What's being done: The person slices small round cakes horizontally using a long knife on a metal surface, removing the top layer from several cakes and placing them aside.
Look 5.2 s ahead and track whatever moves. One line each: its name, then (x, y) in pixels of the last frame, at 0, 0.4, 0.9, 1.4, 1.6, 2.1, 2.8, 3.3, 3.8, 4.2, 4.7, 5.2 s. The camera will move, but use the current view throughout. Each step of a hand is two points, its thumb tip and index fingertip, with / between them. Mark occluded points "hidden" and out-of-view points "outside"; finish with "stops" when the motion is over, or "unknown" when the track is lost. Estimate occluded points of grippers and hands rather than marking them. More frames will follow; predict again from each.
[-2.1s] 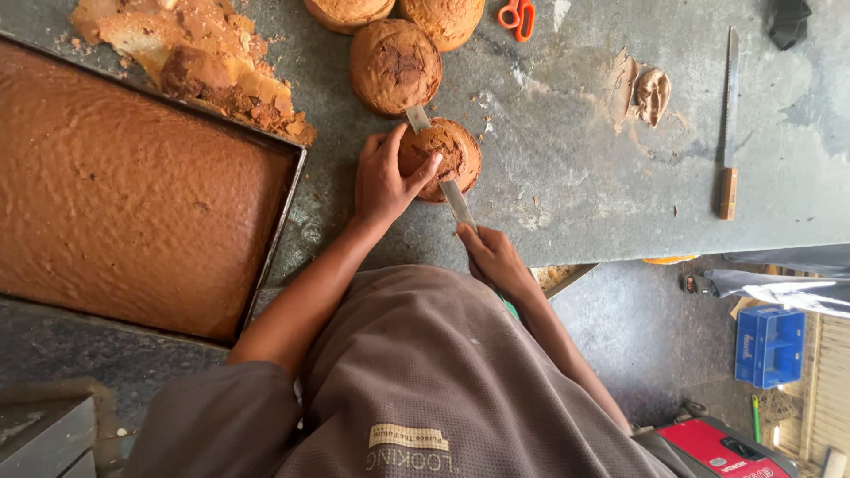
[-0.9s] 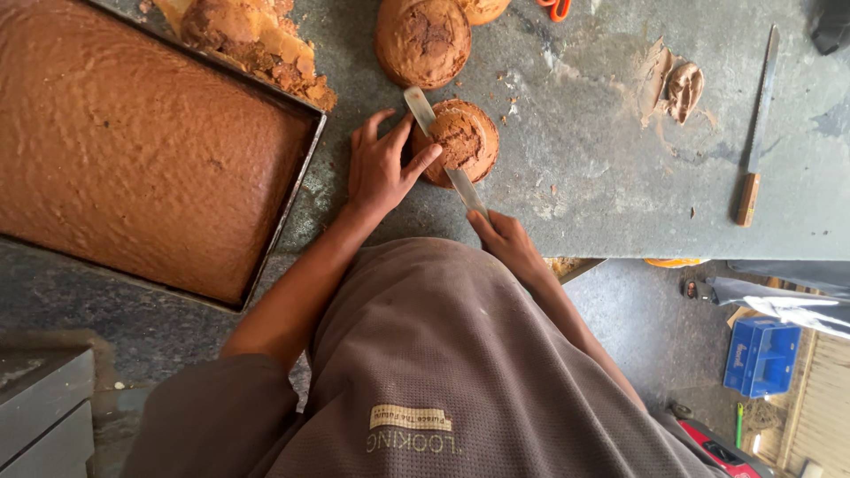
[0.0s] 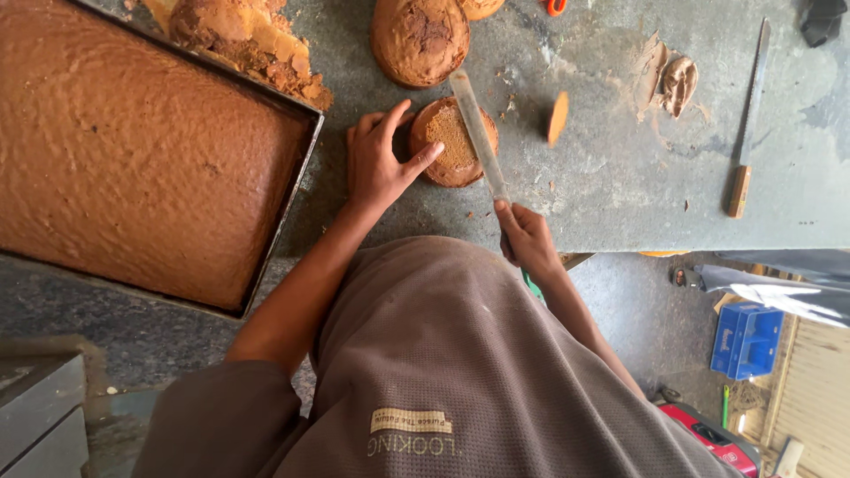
long knife with green handle: (493, 175) (543, 172) (526, 172) (534, 182) (529, 179) (503, 173) (560, 183) (522, 151) (511, 131) (515, 161) stops
small round brown cake: (453, 141) (459, 138) (460, 144) (462, 141) (459, 138) (451, 125) (510, 135) (501, 127) (486, 122) (486, 126) (479, 128) (486, 130)
left hand: (442, 148)/(407, 100) (488, 195)/(494, 144) (486, 197)/(496, 151) (472, 162)/(461, 132) (449, 158)/(409, 117) (450, 130)/(405, 108) (514, 153)/(514, 94) (517, 161)/(501, 103) (508, 150)/(484, 104) (507, 149)/(478, 105) (501, 157)/(472, 113) (505, 159)/(473, 123)
right hand: (503, 203)/(501, 230) (541, 196)/(534, 225) (526, 200)/(521, 227) (532, 207)/(524, 231) (526, 206)/(518, 231) (501, 207)/(505, 234) (545, 209)/(537, 237) (526, 178)/(515, 215) (516, 160)/(509, 200) (519, 188)/(512, 225) (524, 191)/(519, 232) (525, 194)/(522, 235)

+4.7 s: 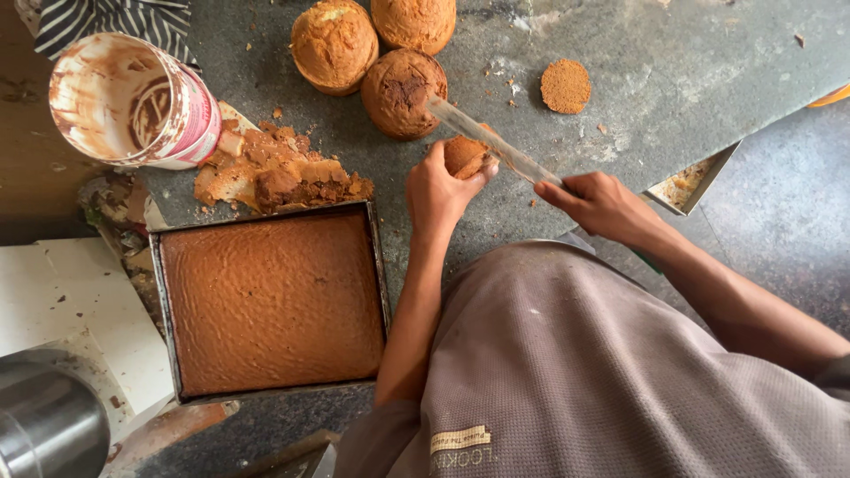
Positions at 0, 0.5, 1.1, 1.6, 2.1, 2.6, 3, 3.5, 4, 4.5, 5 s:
long knife with green handle: (521, 162) (514, 162) (480, 150) (501, 117) (509, 109) (507, 109) (507, 109) (507, 112) (512, 113) (506, 108) (516, 118)
small round brown cake: (466, 155) (471, 154) (463, 157) (483, 128) (499, 115) (496, 118) (489, 119) (486, 122) (485, 121) (497, 120) (495, 122)
left hand: (498, 168)/(455, 146) (500, 169)/(458, 154) (495, 180)/(450, 146) (512, 146)/(465, 116) (514, 121)/(483, 109) (512, 123)/(484, 104) (514, 126)/(474, 97) (513, 130)/(470, 102) (518, 131)/(473, 104) (519, 142)/(481, 115) (520, 136)/(490, 119)
right hand: (537, 185)/(566, 219) (538, 188)/(570, 220) (503, 176)/(534, 205) (545, 175)/(532, 137) (560, 171)/(539, 125) (558, 159)/(536, 121) (552, 162)/(534, 123) (555, 157)/(536, 134) (560, 155)/(539, 125) (552, 158)/(534, 130) (560, 162)/(545, 141)

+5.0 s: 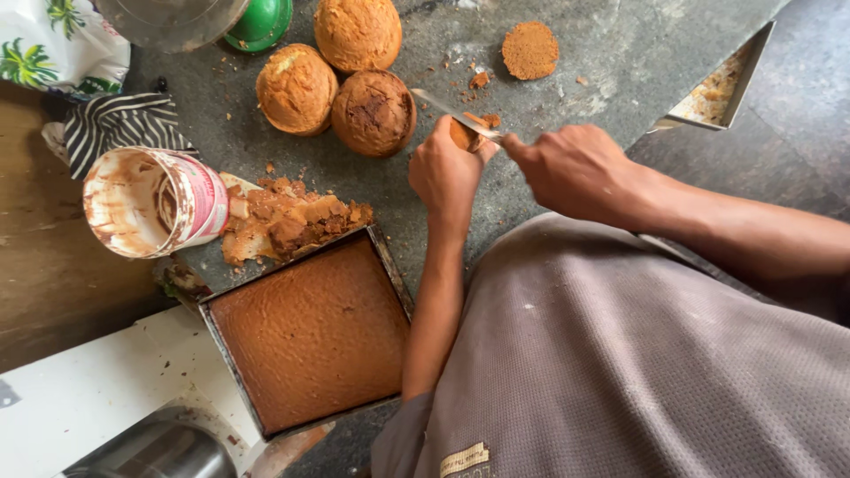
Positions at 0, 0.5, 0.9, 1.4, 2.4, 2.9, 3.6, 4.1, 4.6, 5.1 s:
long knife with green handle: (481, 129) (484, 129) (481, 129) (470, 123) (468, 119) (500, 128) (485, 123) (488, 124) stops
left hand: (494, 141)/(460, 133) (499, 145)/(455, 126) (493, 147)/(448, 124) (490, 148)/(445, 126) (491, 154)/(445, 127) (502, 152)/(456, 126) (498, 136)/(451, 109) (502, 137)/(455, 119) stops
right hand: (536, 161)/(517, 143) (537, 162)/(515, 139) (531, 162)/(514, 145) (514, 151)/(506, 142) (503, 147)/(486, 127) (549, 161)/(527, 136) (544, 161)/(517, 130) (543, 167)/(521, 137) (556, 170)/(526, 141) (546, 165)/(522, 141)

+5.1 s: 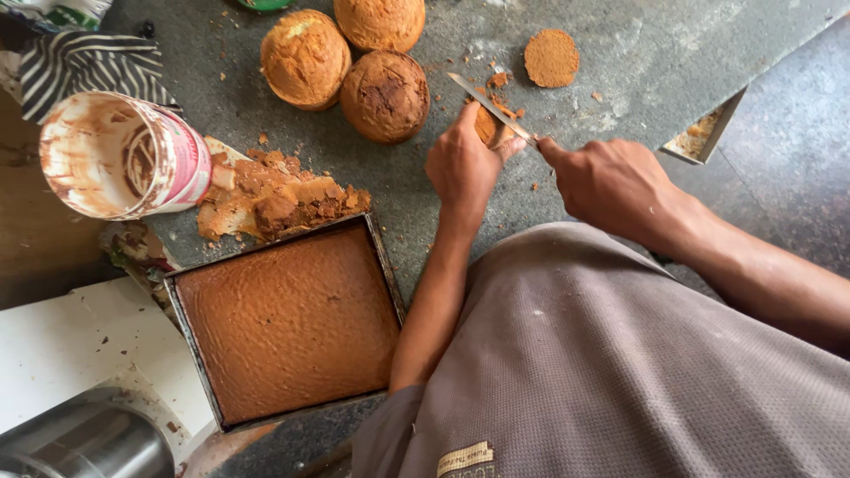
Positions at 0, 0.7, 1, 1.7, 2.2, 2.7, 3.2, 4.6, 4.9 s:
long knife with green handle: (511, 125) (496, 103) (501, 114) (492, 110) (496, 123) (515, 116) (505, 113) (505, 98) (505, 106)
small round brown cake: (489, 127) (481, 119) (479, 128) (479, 140) (483, 141) (499, 122) (492, 119) (505, 116) (499, 119)
left hand: (523, 140)/(476, 113) (523, 138)/(470, 104) (520, 144)/(464, 110) (516, 153)/(461, 124) (523, 163)/(465, 129) (530, 146)/(478, 103) (518, 125)/(483, 108) (525, 129)/(488, 108) (532, 134)/(486, 113)
right hand: (568, 166)/(545, 139) (536, 136)/(526, 125) (546, 146)/(527, 131) (534, 143)/(513, 123) (536, 165)/(522, 140) (568, 171)/(544, 127) (556, 155)/(535, 122) (553, 143)/(537, 123) (549, 147)/(539, 132)

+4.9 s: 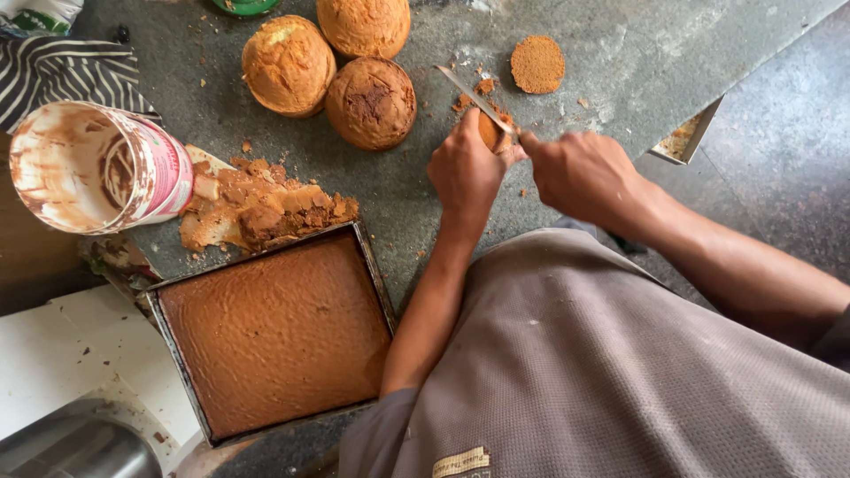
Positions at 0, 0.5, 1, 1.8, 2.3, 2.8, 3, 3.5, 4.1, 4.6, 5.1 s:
long knife with green handle: (498, 121) (499, 125) (504, 124) (496, 140) (507, 132) (503, 128) (501, 125) (490, 106) (505, 130) (500, 125) (496, 134)
small round brown cake: (491, 133) (490, 140) (493, 143) (464, 133) (480, 127) (479, 127) (478, 127) (481, 123) (482, 126) (494, 127) (483, 125)
left hand: (523, 148)/(479, 127) (532, 158)/(480, 124) (532, 157)/(481, 123) (485, 142)/(441, 112) (497, 143)/(459, 108) (505, 138)/(461, 105) (507, 138)/(461, 104) (515, 136)/(461, 101) (516, 145)/(469, 123) (505, 130)/(473, 118) (510, 143)/(467, 124)
right hand: (540, 161)/(531, 147) (538, 167)/(528, 144) (540, 163)/(530, 147) (543, 192)/(527, 153) (550, 192)/(537, 151) (551, 181)/(535, 151) (541, 165)/(531, 148) (528, 143)/(520, 134) (553, 172)/(534, 143) (545, 167)/(524, 135) (535, 170)/(518, 146)

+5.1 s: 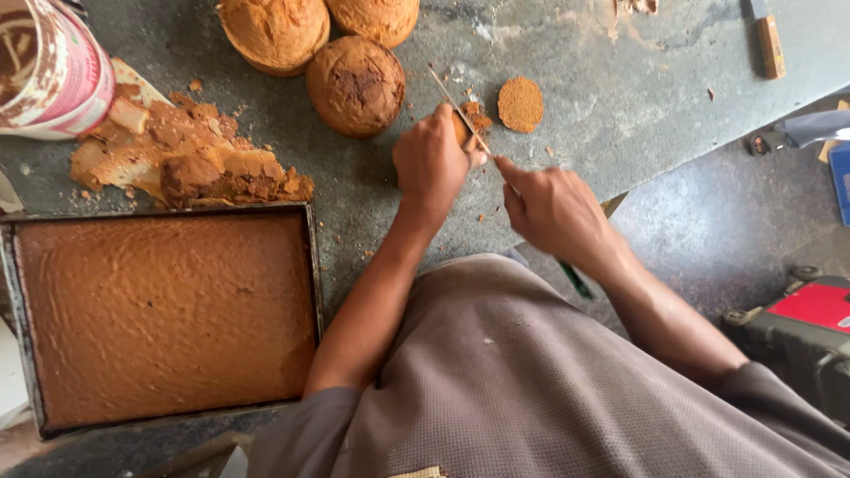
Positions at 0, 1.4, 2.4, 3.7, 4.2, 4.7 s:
long knife with green handle: (479, 141) (483, 160) (488, 137) (495, 144) (494, 141) (481, 140)
small round brown cake: (462, 130) (446, 159) (469, 126) (463, 131) (464, 130) (447, 150)
left hand: (482, 155)/(447, 124) (473, 181)/(425, 131) (487, 142)/(453, 119) (493, 148)/(454, 111) (492, 148)/(455, 112) (478, 162)/(440, 127)
right hand: (509, 186)/(497, 158) (497, 185)/(485, 160) (519, 180)/(506, 150) (523, 178)/(509, 154) (530, 177)/(511, 157) (504, 175)/(490, 147)

